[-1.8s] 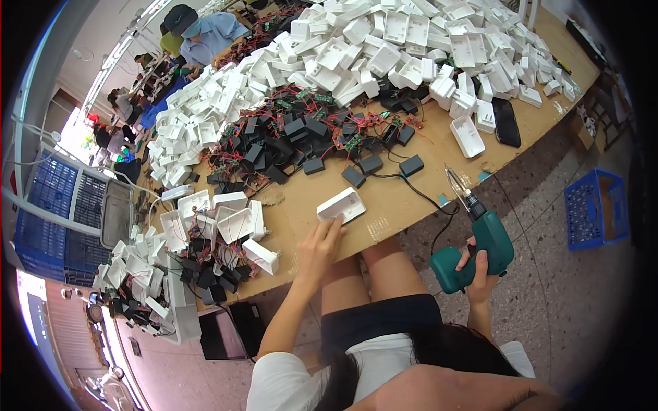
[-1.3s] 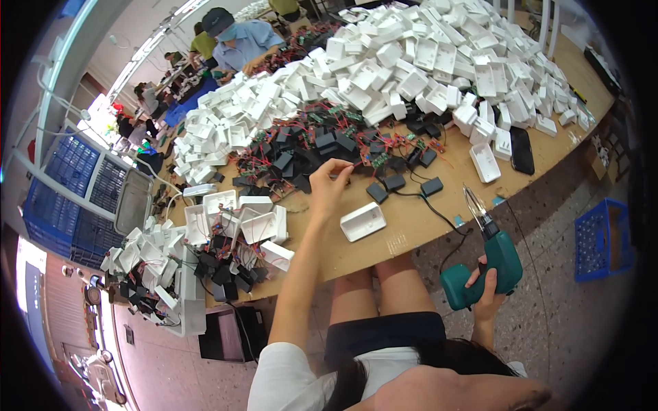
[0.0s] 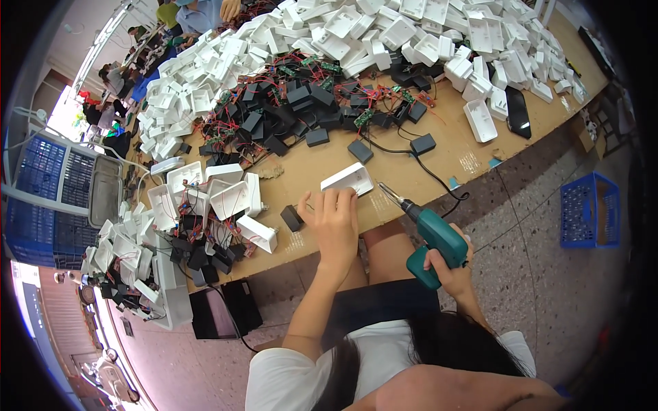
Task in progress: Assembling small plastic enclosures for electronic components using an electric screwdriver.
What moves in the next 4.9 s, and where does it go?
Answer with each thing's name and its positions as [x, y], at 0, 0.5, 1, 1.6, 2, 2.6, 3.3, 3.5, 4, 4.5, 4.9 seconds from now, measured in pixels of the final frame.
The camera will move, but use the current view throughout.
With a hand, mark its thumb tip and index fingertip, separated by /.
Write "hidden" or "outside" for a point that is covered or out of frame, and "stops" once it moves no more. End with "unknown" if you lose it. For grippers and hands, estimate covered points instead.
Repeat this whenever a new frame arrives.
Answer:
green pistol-grip electric tool: [436, 234] [414, 216] [396, 207] [388, 208] [383, 211] [378, 216] [377, 219] [377, 220] [378, 220] [383, 225] [383, 230]
white plastic enclosure: [347, 182] [348, 178] [341, 176] [338, 178] [335, 179] [333, 183] [331, 183] [331, 184] [331, 184] [332, 186] [333, 189]
black component with wires: [292, 218] [293, 212] [287, 209] [283, 211] [280, 212] [277, 216] [276, 217] [275, 216] [276, 217] [277, 219] [276, 223]
left hand: [353, 197]/[350, 197] [348, 183]/[345, 178] [338, 180]/[337, 172] [331, 180]/[330, 174] [327, 183]/[326, 177] [323, 188]/[321, 182] [320, 191]/[319, 181] [320, 191]/[318, 181] [321, 189]/[319, 184] [323, 191]/[321, 186] [323, 196]/[321, 190]
right hand: [428, 250]/[430, 239] [405, 232]/[411, 228] [389, 220]/[393, 216] [378, 221]/[386, 218] [377, 224]/[381, 218] [372, 229]/[376, 225] [368, 234]/[377, 227] [370, 232]/[375, 227] [368, 235]/[376, 229] [373, 240]/[379, 234] [373, 244]/[379, 239]

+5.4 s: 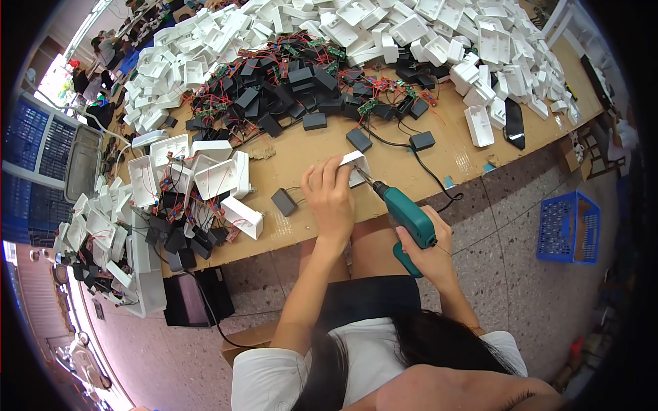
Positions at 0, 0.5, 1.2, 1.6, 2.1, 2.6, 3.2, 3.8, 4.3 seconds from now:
green pistol-grip electric tool: [407, 214] [403, 215] [407, 215] [426, 223] [430, 226] [417, 224] [401, 218] [392, 218] [394, 219]
right hand: [400, 226]/[405, 221] [392, 231]/[403, 226] [400, 227]/[404, 223] [416, 236]/[415, 230] [421, 238]/[417, 233] [408, 237]/[412, 231] [391, 232]/[402, 223] [383, 234]/[394, 226] [384, 234]/[396, 225]

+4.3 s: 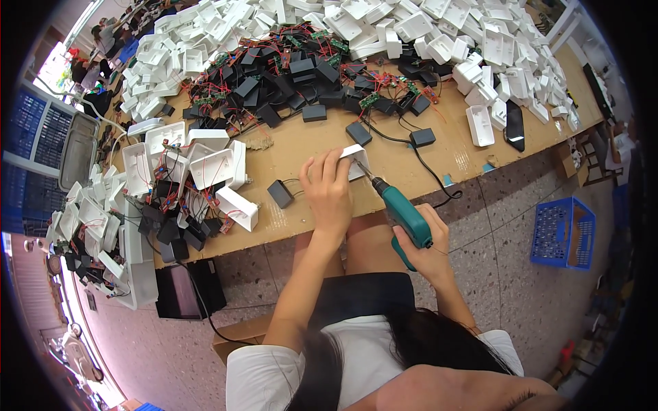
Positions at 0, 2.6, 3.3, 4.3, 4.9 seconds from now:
green pistol-grip electric tool: [404, 213] hidden [462, 231] [474, 236] [444, 231]
white plastic enclosure: [345, 164] [358, 172] [354, 162] [381, 173] [384, 168]
black component with wires: [281, 194] [289, 202] [287, 201] [307, 204] [316, 190]
left hand: [344, 169]/[345, 159] [355, 177]/[357, 169] [344, 181]/[336, 181] [379, 169]/[376, 167] [382, 173]/[383, 169]

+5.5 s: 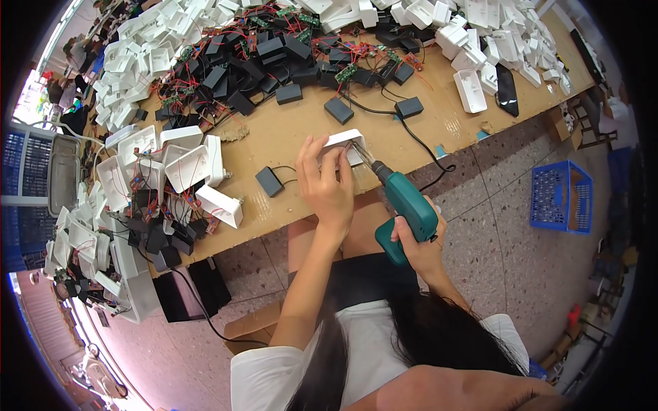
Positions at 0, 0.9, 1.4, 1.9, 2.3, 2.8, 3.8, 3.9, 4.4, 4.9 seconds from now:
green pistol-grip electric tool: [409, 203] [383, 211] [382, 213] [381, 214] [380, 214] [389, 220] [513, 290] [516, 294] [527, 394] [544, 406]
white plastic enclosure: [343, 149] [323, 158] [320, 160] [318, 162] [319, 163] [321, 164] [379, 207] [381, 210] [341, 349] hidden
black component with wires: [269, 182] [256, 187] [253, 190] [252, 192] [253, 193] [254, 195] [270, 253] [271, 258] [225, 363] hidden
left hand: [340, 154]/[337, 152] [321, 162]/[319, 161] [317, 165]/[315, 164] [316, 166]/[314, 165] unknown
right hand: [393, 219]/[399, 212] [366, 226]/[377, 220] [366, 227]/[374, 223] [364, 228]/[373, 224] [363, 228]/[371, 226] [370, 233]/[377, 229] [502, 303]/[492, 290] [504, 307]/[495, 294] [511, 409]/[505, 392] outside/[529, 405]

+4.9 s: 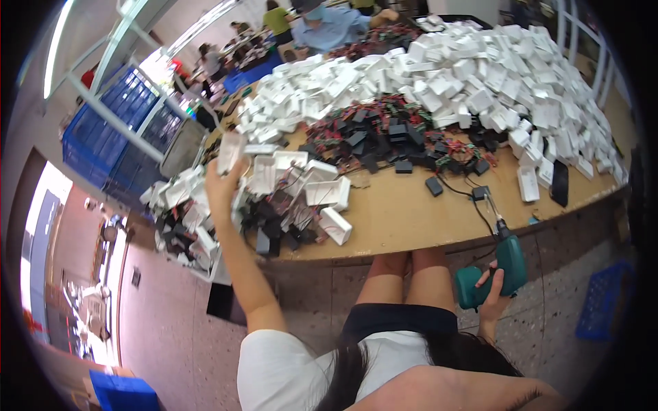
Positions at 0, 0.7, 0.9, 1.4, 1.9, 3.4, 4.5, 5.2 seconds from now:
green pistol-grip electric tool: [507, 263] [563, 219] [562, 218] [529, 213] [525, 218] [514, 220] [486, 209] [468, 194]
white plastic enclosure: hidden hidden [486, 101] [447, 184] [449, 192] [446, 182] [460, 171] [446, 167]
black component with wires: hidden hidden hidden hidden hidden [410, 169] [432, 182] [419, 178]
left hand: [240, 162]/[227, 161] [492, 114]/[486, 103] [486, 110]/[487, 96] [451, 179]/[446, 169] [459, 201]/[456, 180] [419, 196]/[416, 190] [455, 180]/[453, 178] [443, 176]/[442, 175]
right hand: [501, 269]/[496, 262] [560, 221]/[555, 219] [557, 220]/[552, 217] [524, 217]/[518, 214] [519, 221]/[514, 218] [508, 224]/[505, 220] [480, 213]/[483, 210] [463, 198]/[466, 194]

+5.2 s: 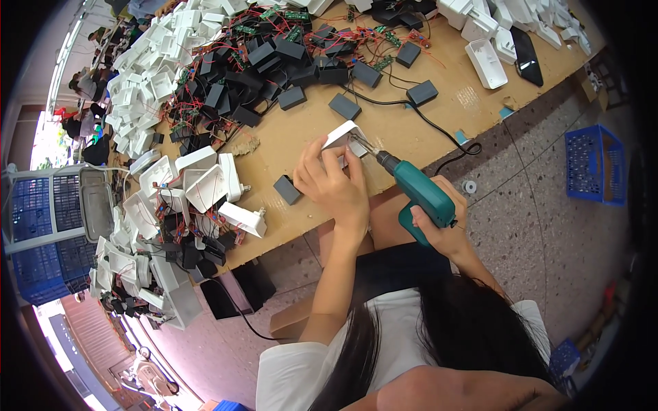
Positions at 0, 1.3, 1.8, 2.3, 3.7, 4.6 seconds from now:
green pistol-grip electric tool: [422, 191] [408, 197] [406, 211] [399, 217] [396, 236] [435, 257]
white plastic enclosure: [343, 145] [334, 152] [327, 165] [319, 172] [308, 191] [313, 205]
black component with wires: [288, 189] [281, 195] [275, 205] [271, 210] [263, 225] [264, 236]
left hand: [346, 151]/[342, 152] [337, 157]/[332, 156] [333, 166]/[327, 165] [327, 172]/[322, 171] [321, 186]/[316, 188] [325, 197]/[318, 197]
right hand: [411, 207]/[417, 192] [399, 213]/[405, 201] [396, 226]/[401, 213] [390, 231]/[396, 219] [381, 251]/[392, 242] [415, 273]/[419, 266]

